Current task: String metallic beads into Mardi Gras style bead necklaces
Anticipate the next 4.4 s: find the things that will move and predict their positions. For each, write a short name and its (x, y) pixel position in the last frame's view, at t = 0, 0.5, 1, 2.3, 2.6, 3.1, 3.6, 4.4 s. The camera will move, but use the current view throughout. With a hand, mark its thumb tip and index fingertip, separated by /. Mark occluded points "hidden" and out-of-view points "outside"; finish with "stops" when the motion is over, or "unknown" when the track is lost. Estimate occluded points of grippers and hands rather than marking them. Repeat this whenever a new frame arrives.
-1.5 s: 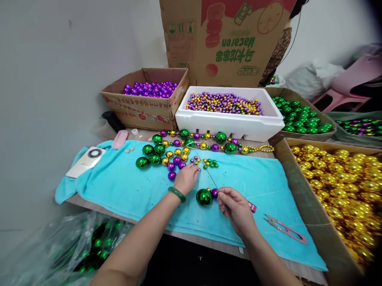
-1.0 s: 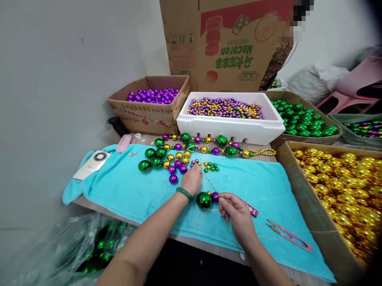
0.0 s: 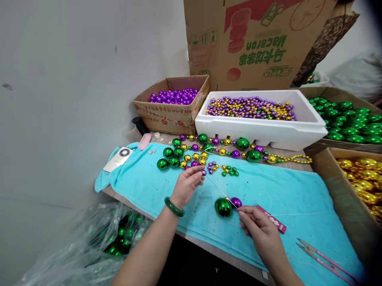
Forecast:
long beading needle with thread: (220, 191) (223, 188) (221, 188) (216, 188) (216, 190) (218, 194) (219, 195) (217, 198)
small purple bead: (204, 172) (235, 202) (236, 204) (233, 204) (232, 204) (232, 205) (232, 206) (231, 209)
medium gold bead: (183, 164) (184, 162) (188, 159) (186, 166) (197, 174) (202, 177) (204, 182) (202, 186)
left hand: (201, 171)/(202, 166) (182, 166)/(186, 162) (188, 162)/(188, 156) (181, 163)/(190, 163) (192, 171)/(198, 167) (198, 176)/(205, 170) (202, 187)/(208, 172) (201, 195)/(208, 176)

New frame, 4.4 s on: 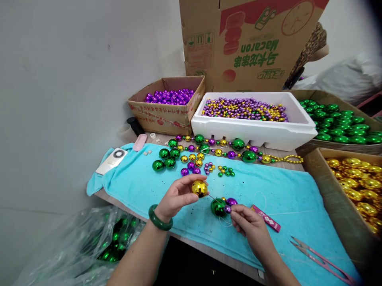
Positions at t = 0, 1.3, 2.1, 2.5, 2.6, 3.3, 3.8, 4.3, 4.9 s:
long beading needle with thread: (214, 199) (213, 197) (212, 195) (209, 196) (208, 196) (209, 199) (209, 199) (220, 199) (243, 189)
small purple bead: (228, 210) (226, 210) (226, 208) (222, 209) (221, 210) (220, 210) (220, 212) (224, 204) (248, 197)
medium gold bead: (199, 188) (197, 185) (193, 183) (186, 186) (184, 186) (183, 194) (186, 193) (215, 193) (241, 185)
left hand: (198, 198)/(205, 178) (195, 192)/(201, 174) (194, 191)/(195, 173) (187, 194)/(189, 174) (185, 194)/(188, 174) (184, 203)/(187, 180) (193, 208)/(192, 184) (208, 204)/(211, 186) (217, 177)/(218, 173)
right hand: (231, 211)/(229, 213) (228, 213)/(227, 213) (229, 214)/(227, 211) (225, 215)/(223, 212) (225, 217)/(223, 213) (222, 217)/(221, 213) (222, 219)/(221, 214) (228, 208)/(226, 208) (251, 203)/(249, 203)

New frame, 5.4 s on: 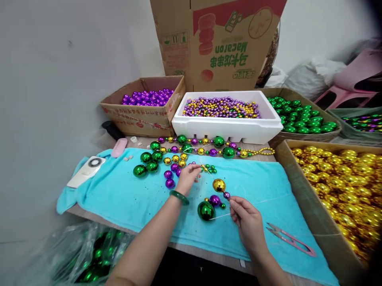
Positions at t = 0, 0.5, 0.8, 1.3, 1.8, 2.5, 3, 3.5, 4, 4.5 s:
long beading needle with thread: (218, 185) (206, 187) (204, 188) (198, 188) (196, 189) (193, 190) (198, 185) (193, 194) stops
small purple bead: (227, 195) (219, 200) (218, 201) (213, 202) (212, 202) (207, 202) (207, 201) (206, 206) stops
medium gold bead: (219, 186) (210, 190) (208, 192) (204, 192) (202, 193) (198, 194) (201, 190) (198, 198) stops
small green bead: hidden (181, 168) (180, 169) (172, 171) (170, 172) (182, 181) (195, 180) (189, 190) stops
medium purple bead: (170, 184) hidden hidden hidden hidden hidden hidden (168, 176) (166, 176) (170, 179)
left hand: (200, 170)/(201, 168) (180, 168)/(184, 164) (178, 169)/(182, 165) (171, 170)/(176, 166) (167, 171)/(173, 167) (181, 182)/(184, 177) (168, 178)/(167, 178) (167, 176)/(167, 174) (164, 177)/(164, 172) (172, 185)/(166, 169)
right hand: (230, 200)/(228, 200) (223, 205)/(222, 204) (221, 205)/(220, 204) (217, 206)/(217, 205) (216, 206)/(216, 206) (208, 206)/(211, 209) (208, 205)/(211, 208) (208, 210)/(211, 213) (208, 212)/(210, 215) (206, 211)/(208, 212)

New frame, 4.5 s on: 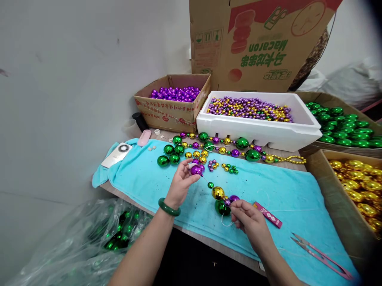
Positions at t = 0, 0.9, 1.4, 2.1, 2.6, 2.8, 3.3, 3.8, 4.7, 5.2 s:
long beading needle with thread: (214, 188) (212, 190) (214, 191) (203, 182) (186, 176) (166, 166) (183, 180) (153, 122) (172, 140) (168, 136)
partly strung bead strand: (223, 207) (223, 207) (223, 207) (223, 207) (223, 207) (223, 207) (223, 207) (217, 202) (264, 191) (261, 193)
small purple bead: (227, 202) (225, 204) (228, 206) (221, 196) hidden hidden hidden (205, 197) (251, 190) (249, 194)
medium gold bead: (218, 193) (217, 195) (222, 201) (212, 188) (195, 195) (194, 199) (193, 199) (194, 191) (238, 189) (240, 191)
small green bead: (210, 185) (210, 187) (218, 194) (204, 181) hidden hidden hidden (189, 186) (227, 186) hidden
medium purple bead: (196, 171) (196, 173) (204, 183) (194, 175) (197, 188) (192, 190) (189, 191) (185, 181) (219, 184) hidden
left hand: (200, 176)/(193, 161) (200, 179)/(196, 166) (210, 196)/(206, 174) (189, 168)/(196, 166) (173, 157)/(182, 160) (157, 156)/(166, 156) (187, 176)/(188, 176) (171, 154)/(172, 154) (183, 163)/(181, 163) (179, 162)/(179, 162)
right hand: (230, 206)/(231, 209) (228, 207)/(228, 209) (229, 206)/(228, 208) (223, 197)/(223, 195) (198, 188)/(194, 177) (191, 184)/(186, 185) (191, 182)/(186, 182) (249, 207)/(245, 206) (308, 199)/(304, 199) (210, 189)/(206, 181)

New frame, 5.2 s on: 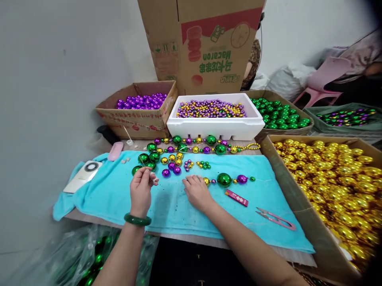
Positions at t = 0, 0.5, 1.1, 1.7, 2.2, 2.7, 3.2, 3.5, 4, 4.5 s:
long beading needle with thread: (133, 146) (181, 187) (209, 175) (201, 180) (190, 184) (188, 186) (189, 183) (185, 183) (186, 189) (187, 188)
small gold bead: hidden hidden hidden (189, 162) (171, 167) (169, 169) (199, 194) (197, 197) stops
large green bead: (150, 167) (150, 167) (150, 167) (150, 167) (150, 167) (150, 167) (151, 165) (153, 165) (163, 170) (162, 169)
left hand: (149, 170)/(150, 170) (178, 186)/(178, 188) (188, 167)/(189, 167) (188, 162)/(191, 161) (169, 165)/(170, 162) (169, 169)/(170, 161) (152, 166)/(149, 161) (158, 167)/(151, 160) (163, 169)/(160, 170) (167, 171)/(159, 165)
right hand: (187, 188)/(182, 182) (186, 187)/(183, 185) (202, 193)/(202, 196) (210, 198)/(208, 197) (205, 201)/(204, 203) (203, 201)/(202, 203) (201, 198)/(200, 199) (199, 200)/(198, 202) stops

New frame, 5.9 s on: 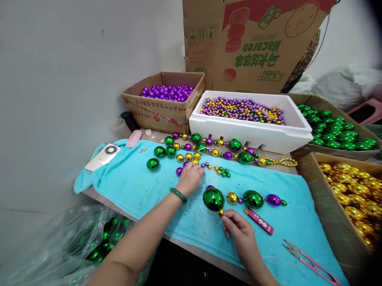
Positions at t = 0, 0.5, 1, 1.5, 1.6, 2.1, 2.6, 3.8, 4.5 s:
long beading needle with thread: (211, 195) (215, 192) (212, 191) (209, 191) (207, 192) (216, 189) (215, 190) (216, 189) (208, 192)
small purple bead: hidden (204, 166) (194, 167) (197, 177) (204, 186) (213, 182) (212, 182) (212, 181) (202, 184)
medium gold bead: (180, 158) (180, 158) (180, 158) (180, 158) (180, 158) (180, 158) (180, 158) (181, 156) (185, 164)
left hand: (202, 173)/(205, 174) (204, 166)/(208, 164) (193, 167)/(198, 163) (199, 178)/(199, 170) (204, 185)/(203, 180) (183, 173)/(182, 166) (182, 174)/(180, 166) (185, 160)/(186, 153) (188, 168)/(186, 157)

